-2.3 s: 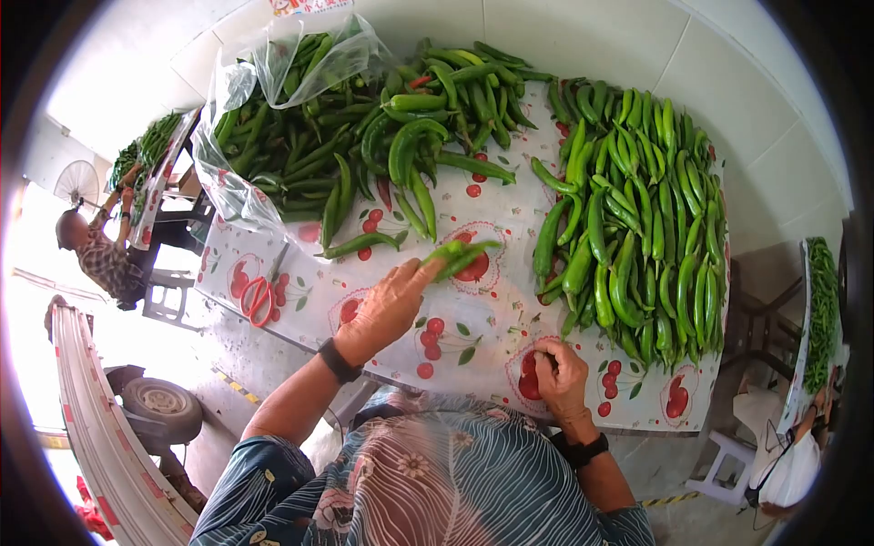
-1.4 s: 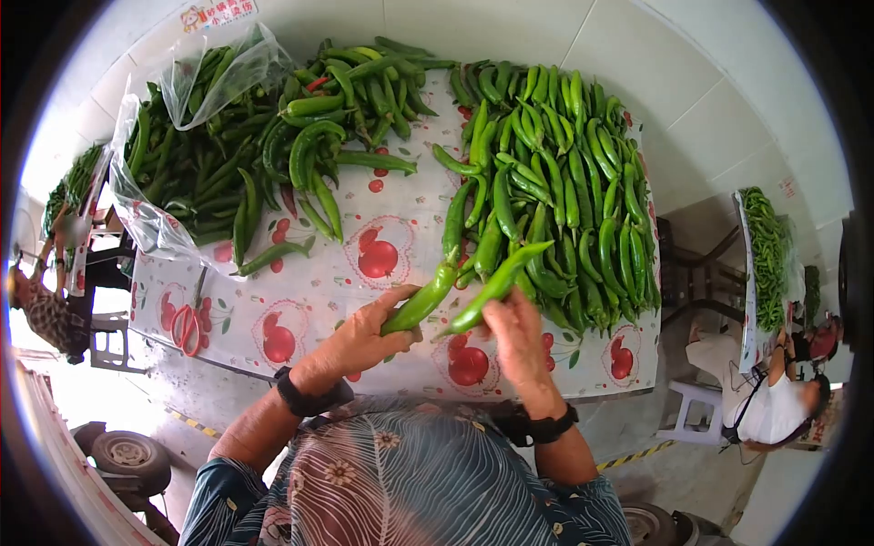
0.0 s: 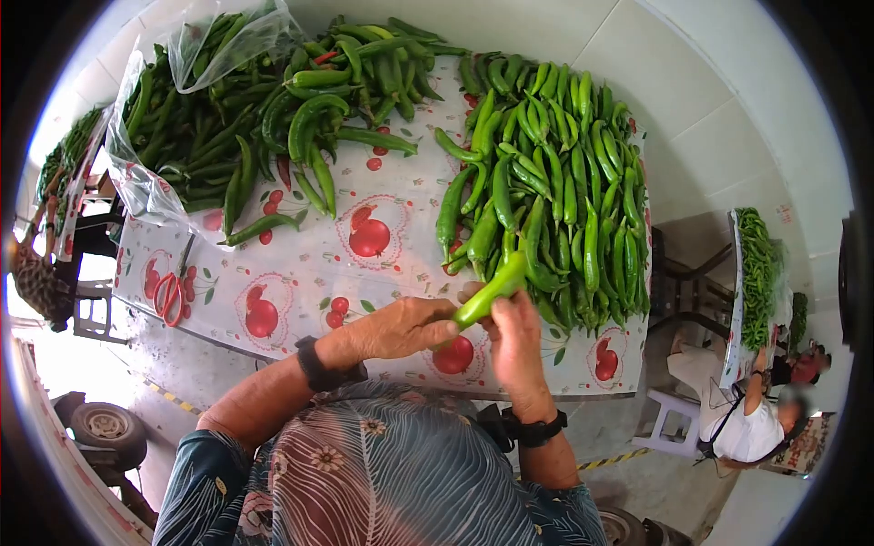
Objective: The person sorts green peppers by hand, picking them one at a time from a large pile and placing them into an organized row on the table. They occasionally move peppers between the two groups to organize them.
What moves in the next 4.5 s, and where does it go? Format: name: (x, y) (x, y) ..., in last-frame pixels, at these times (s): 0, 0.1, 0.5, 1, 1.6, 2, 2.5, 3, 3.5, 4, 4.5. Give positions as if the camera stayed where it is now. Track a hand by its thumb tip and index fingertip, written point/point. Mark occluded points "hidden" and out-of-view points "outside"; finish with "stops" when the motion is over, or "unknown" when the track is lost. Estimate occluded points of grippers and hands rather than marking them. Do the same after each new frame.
light green pepper: (492, 289) (540, 282) (613, 260) (606, 260) stops
straight light green pepper: (324, 179) (324, 179) (324, 179) (324, 179) (337, 179) (364, 250) stops
small slim green pepper: (310, 191) (310, 191) (310, 191) (310, 191) (323, 230) (335, 263) (320, 279) stops
dark green pepper: (262, 227) (262, 227) (262, 227) (262, 227) (262, 227) (262, 227) (287, 233) (264, 210) (286, 218) (379, 275) (453, 290)
long curved green pepper: (246, 169) (246, 169) (246, 169) (246, 169) (246, 169) (246, 169) (246, 169) (287, 191) (294, 200) (393, 247) (442, 284)
thick dark green pepper: (232, 199) (232, 199) (232, 199) (232, 199) (232, 199) (232, 199) (232, 199) (259, 218) (296, 242) (344, 272) (405, 288)
left hand: (460, 331)/(454, 326) (443, 331)/(444, 315) (386, 299)/(394, 291) (371, 257)/(373, 243) (345, 238)/(359, 209) (348, 312)/(367, 274) (279, 252)/(275, 224) (261, 222)/(254, 195) (271, 229)/(261, 199) (354, 302)/(363, 266) (425, 314)/(442, 290)
right hand: (503, 294)/(488, 283) (557, 282)/(544, 272) (627, 253)/(634, 244) (460, 312)/(457, 305) (449, 331)/(446, 326) (448, 331)/(446, 325) (447, 330)/(446, 324) (449, 331)/(447, 326) (450, 331)/(447, 326) (445, 332)/(447, 303) (444, 294)/(447, 275)

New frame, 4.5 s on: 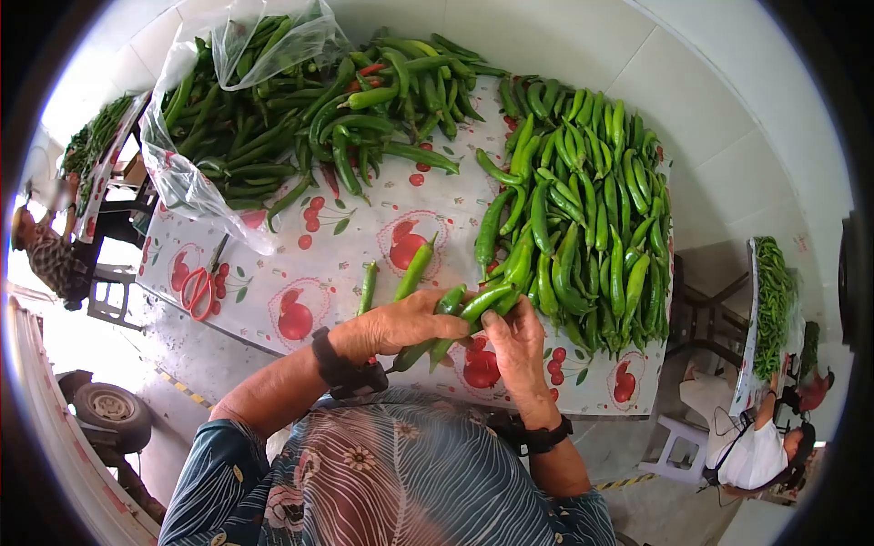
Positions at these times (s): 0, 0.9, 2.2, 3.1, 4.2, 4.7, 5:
straight light green pepper: (414, 270) (414, 270) (414, 270) (431, 279) (480, 318) (447, 293) (409, 275)
small slim green pepper: (367, 288) (367, 288) (367, 288) hidden (468, 339) (454, 311) (416, 291)
dark green pepper: (494, 308) (403, 288) (507, 253) (491, 252) stops
long curved green pepper: (483, 302) (589, 238) (590, 248) stops
thick dark green pepper: (448, 303) (398, 253) (517, 232) (503, 209) stops
left hand: (469, 329)/(482, 308) (407, 268)/(411, 268) (505, 252)/(509, 220) (417, 306)/(413, 280) (447, 348)/(463, 302) (441, 343)/(449, 286) (409, 315)/(403, 268)
right hand: (487, 312)/(489, 294) (587, 270)/(597, 245) (508, 362)/(507, 353) (507, 360)/(508, 353) (463, 364)/(460, 334) (448, 325)/(447, 298) (454, 341)/(450, 319)

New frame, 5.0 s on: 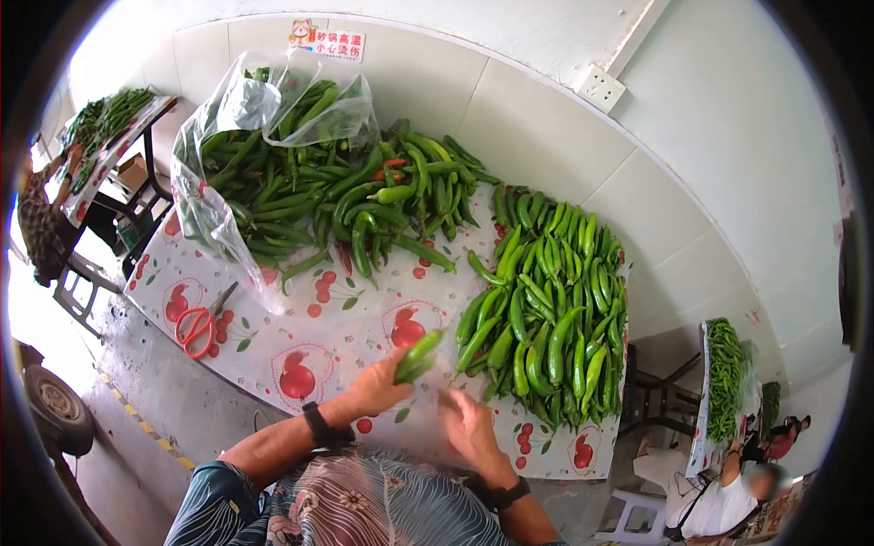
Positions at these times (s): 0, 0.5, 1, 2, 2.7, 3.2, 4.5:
straight light green pepper: (418, 355) (376, 329) (374, 321) (508, 252) (527, 280) stops
small slim green pepper: (421, 369) (382, 340) (380, 335) hidden hidden hidden hidden
straight green pepper: (423, 253) (423, 253) (423, 253) (423, 253) (423, 253) (434, 268) (415, 307)
left hand: (409, 388)/(405, 348) (379, 359)/(372, 339) (378, 350)/(374, 343) (512, 281)/(505, 267) (509, 299)/(512, 285) (422, 272)/(434, 258) (421, 313)/(422, 288)
right hand: (446, 412)/(443, 394) (455, 437)/(455, 428) (457, 441)/(454, 432) (457, 436)/(458, 427) stops

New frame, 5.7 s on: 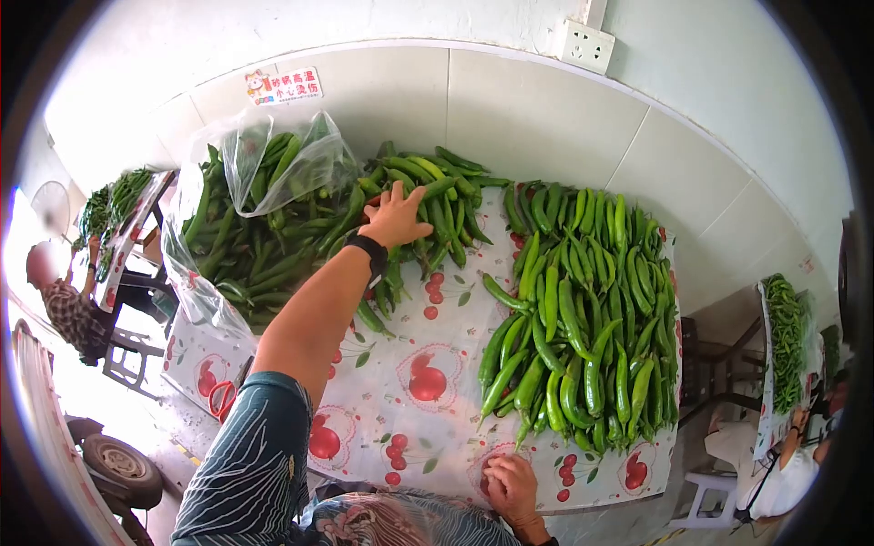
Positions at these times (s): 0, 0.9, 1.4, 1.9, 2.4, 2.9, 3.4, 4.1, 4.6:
curved green pepper: (504, 296) (504, 296) (504, 296) (504, 296) (501, 291) (497, 286) (494, 281) hidden hidden
plump green pepper: hidden (435, 302) (426, 362) stops
tapered green pepper: hidden (464, 295) (464, 295) (464, 295) (451, 302) (420, 323) stops
left hand: (423, 229)/(420, 187) (397, 340)/(397, 321) (374, 401)/(383, 387) (303, 409)/(305, 383) (309, 436)/(309, 403) stops
right hand: (491, 477)/(488, 472) (493, 477)/(490, 473) (490, 477)/(486, 474) (490, 449)/(492, 431) (457, 316)/(460, 294) (461, 298)/(468, 286) (500, 292)/(499, 271) (495, 260)/(508, 248) (466, 257)/(495, 232)

